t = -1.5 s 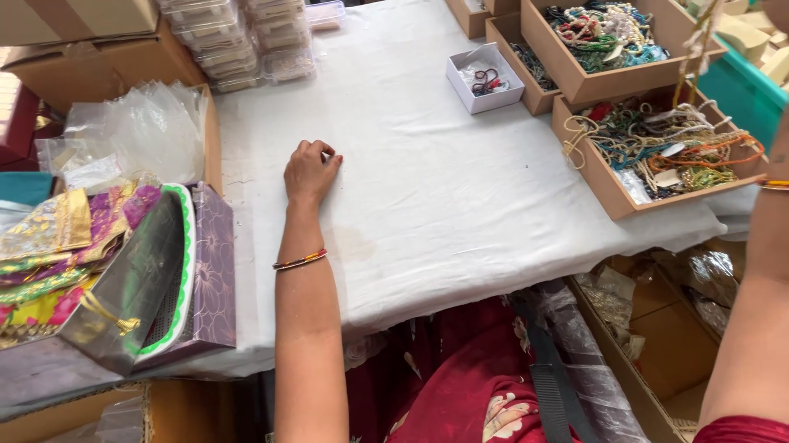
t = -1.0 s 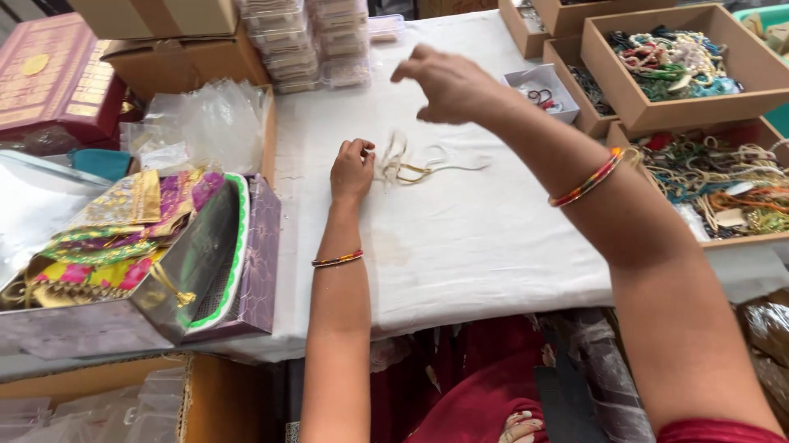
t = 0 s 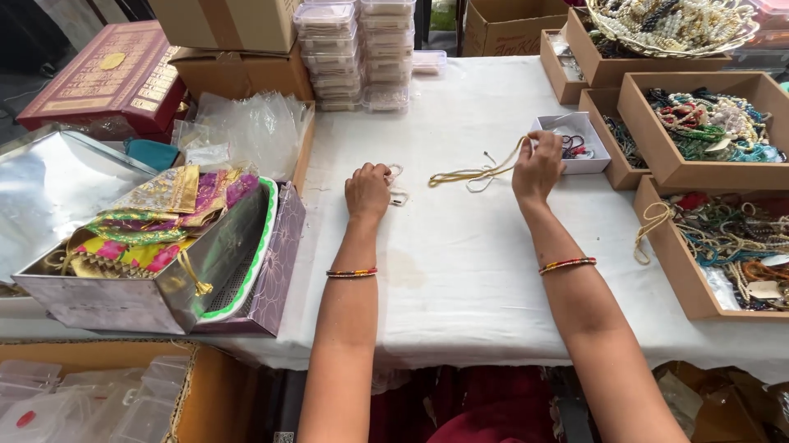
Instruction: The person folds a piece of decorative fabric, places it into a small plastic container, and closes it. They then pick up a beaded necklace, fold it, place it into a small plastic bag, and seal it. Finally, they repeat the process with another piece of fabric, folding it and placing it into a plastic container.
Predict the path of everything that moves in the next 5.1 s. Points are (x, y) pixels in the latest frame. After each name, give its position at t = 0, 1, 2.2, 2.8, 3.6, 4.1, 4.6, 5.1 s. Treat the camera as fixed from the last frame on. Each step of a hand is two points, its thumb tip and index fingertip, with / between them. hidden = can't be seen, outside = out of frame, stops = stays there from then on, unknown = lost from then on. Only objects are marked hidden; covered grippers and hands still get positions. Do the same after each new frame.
pale pink beaded necklace: (394, 192) (433, 200) (417, 197) (425, 188) (428, 193) (435, 187) (436, 189) (437, 178)
gold necklace cord: (476, 174) (457, 180) hidden hidden hidden hidden hidden hidden
left hand: (383, 180)/(387, 174) (413, 196)/(405, 186) (402, 189)/(399, 186) (405, 181)/(403, 183) (390, 177)/(382, 178) (409, 194)/(410, 187) (422, 184)/(416, 174) (399, 149)/(405, 163)
right hand: (523, 141)/(525, 138) (475, 183)/(475, 170) (436, 203)/(432, 190) (466, 180)/(451, 174) (462, 186)/(472, 187) (462, 184)/(462, 176) (454, 185)/(456, 187) (470, 172)/(475, 165)

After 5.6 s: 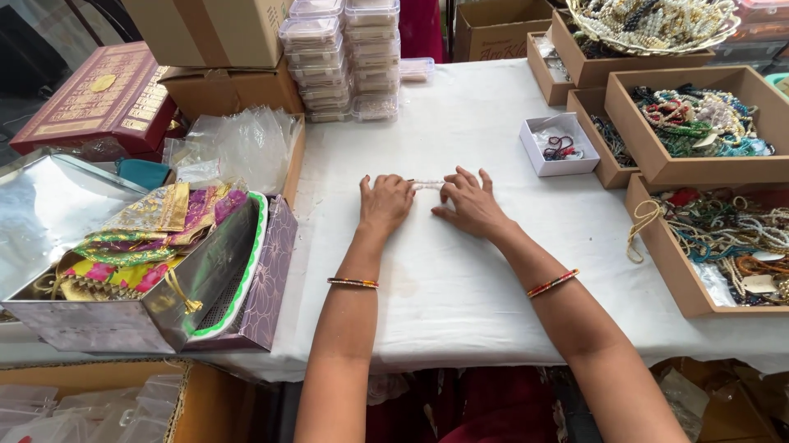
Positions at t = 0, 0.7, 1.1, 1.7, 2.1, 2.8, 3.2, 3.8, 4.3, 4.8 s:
left hand: (413, 195)/(412, 185) (379, 195)/(374, 199) (409, 193)/(402, 196) (394, 195)/(389, 198) (401, 205)/(395, 205) (411, 194)/(412, 189) (417, 190)/(422, 185) (396, 168)/(400, 169) (419, 194)/(408, 186) (391, 170)/(395, 178)
right hand: (430, 212)/(440, 202) (472, 188)/(462, 197) (426, 215)/(433, 181) (443, 208)/(441, 197) (417, 219)/(418, 184) (427, 203)/(423, 172) (440, 200)/(431, 185) (451, 199)/(449, 191) (446, 172)/(438, 176) (465, 165)/(463, 169)

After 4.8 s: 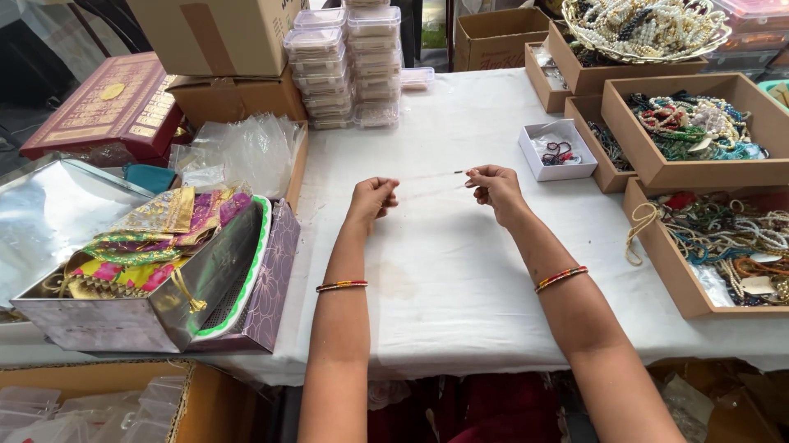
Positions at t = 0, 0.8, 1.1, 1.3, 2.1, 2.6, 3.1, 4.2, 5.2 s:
pale pink beaded necklace: (432, 185) (436, 191) (442, 176) (424, 217) (452, 184) (438, 223) (451, 189) (444, 194) (439, 209)
left hand: (395, 175)/(400, 183) (428, 192)/(426, 202) (407, 172)/(412, 185) (420, 173)/(428, 178) (421, 176)/(423, 189) (440, 201)/(424, 205) (432, 193)/(419, 200) (415, 174)/(419, 182) (431, 185)/(433, 186)
right hand: (469, 170)/(466, 174) (455, 166)/(455, 167) (487, 158)/(487, 164) (451, 172)/(451, 167) (484, 154)/(484, 169) (431, 194)/(430, 203) (471, 160)/(477, 164) (470, 178)/(473, 180) (453, 187)/(451, 167)

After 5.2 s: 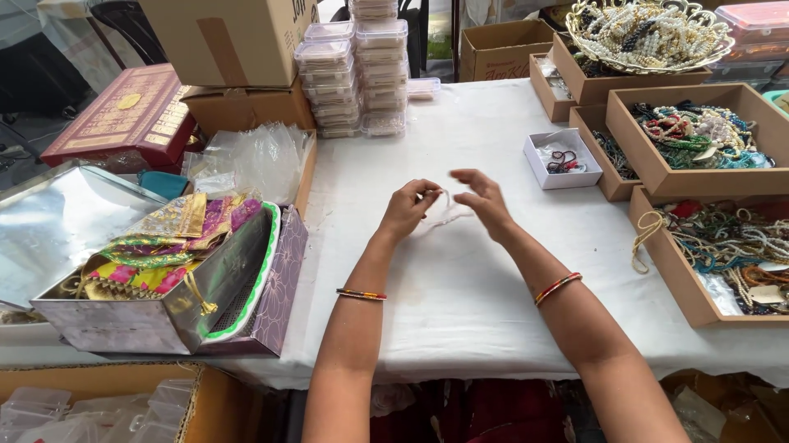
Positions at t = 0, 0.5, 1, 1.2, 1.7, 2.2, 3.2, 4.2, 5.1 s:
pale pink beaded necklace: (444, 214) (431, 214) (430, 212) (424, 212) (429, 210) (425, 192) (435, 195) (438, 209) (438, 208)
left hand: (436, 190)/(438, 192) (429, 201)/(422, 196) (411, 174)/(415, 181) (434, 181)/(433, 192) (424, 195)/(427, 176) (423, 181)/(423, 164) (444, 201)/(437, 194) (432, 199)/(435, 197) (378, 168)/(370, 155)
right hand: (458, 193)/(456, 173) (440, 199)/(436, 196) (466, 191)/(461, 179) (435, 208)/(429, 176) (436, 197)/(434, 194) (432, 206)/(435, 202) (439, 207)/(439, 204) (438, 199)/(437, 183) (444, 201)/(439, 194)

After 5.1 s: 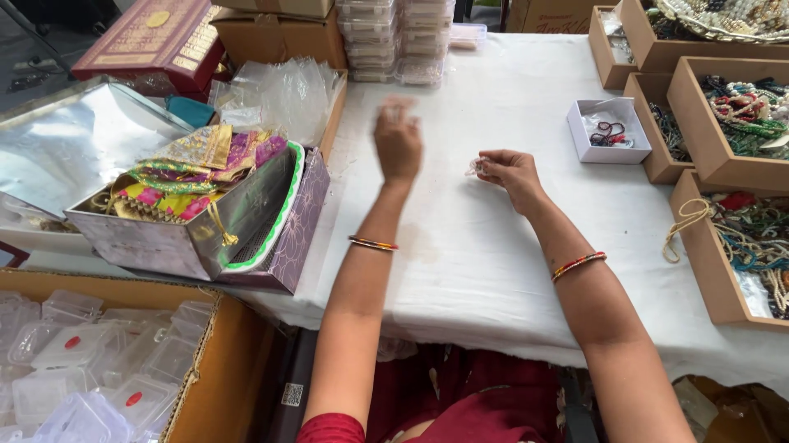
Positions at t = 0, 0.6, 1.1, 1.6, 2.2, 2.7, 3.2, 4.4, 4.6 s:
pale pink beaded necklace: (475, 167) (475, 174) (474, 176) (480, 172) (503, 152) (491, 153) (477, 162) (468, 175) (468, 179)
small clear plastic bag: hidden (319, 94) (321, 90) (439, 126) (442, 166) (439, 151) (440, 140) (464, 136) (464, 136)
left hand: (416, 118)/(410, 102) (342, 101)/(317, 94) (327, 103)/(325, 93) (431, 133)/(429, 136) (423, 155)/(415, 123) (455, 167)/(456, 159) (448, 160)/(451, 146) (454, 168)/(466, 160) (465, 185)/(468, 170)
right hand: (482, 160)/(478, 153) (481, 168)/(477, 161) (482, 170)/(477, 163) (485, 168)/(480, 163) (512, 150)/(509, 142) (498, 150)/(495, 139) (485, 157)/(482, 146) (474, 180)/(473, 168) (473, 187)/(472, 169)

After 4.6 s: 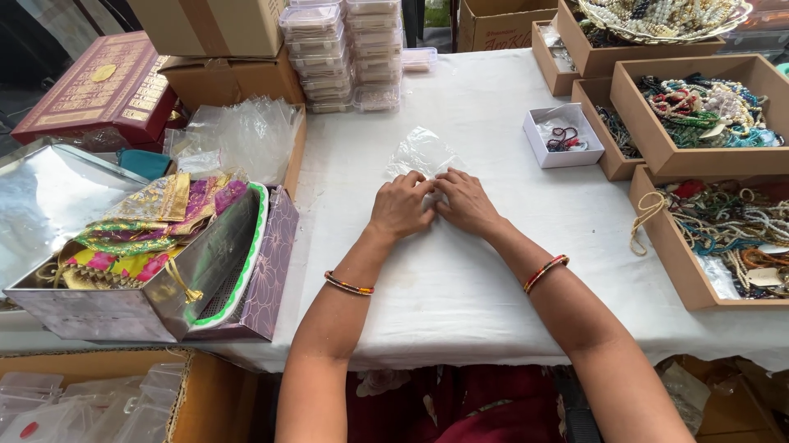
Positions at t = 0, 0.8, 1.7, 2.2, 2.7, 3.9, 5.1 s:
pale pink beaded necklace: (433, 197) (455, 183) (426, 192) (428, 191) (432, 186) (410, 165) (414, 186)
small clear plastic bag: (423, 156) (454, 155) (455, 169) (452, 173) (459, 162) (450, 157) (449, 169)
left hand: (429, 203)/(431, 188) (441, 173)/(387, 131) (418, 158)/(420, 157) (416, 155)/(417, 148) (378, 142)/(373, 130) (396, 172)/(411, 155) (416, 173)/(422, 170)
right hand: (438, 203)/(435, 186) (476, 139)/(476, 140) (471, 168)/(471, 168) (471, 168)/(471, 167) (477, 166)/(477, 165) (491, 165)/(486, 151) (488, 157)/(487, 140)

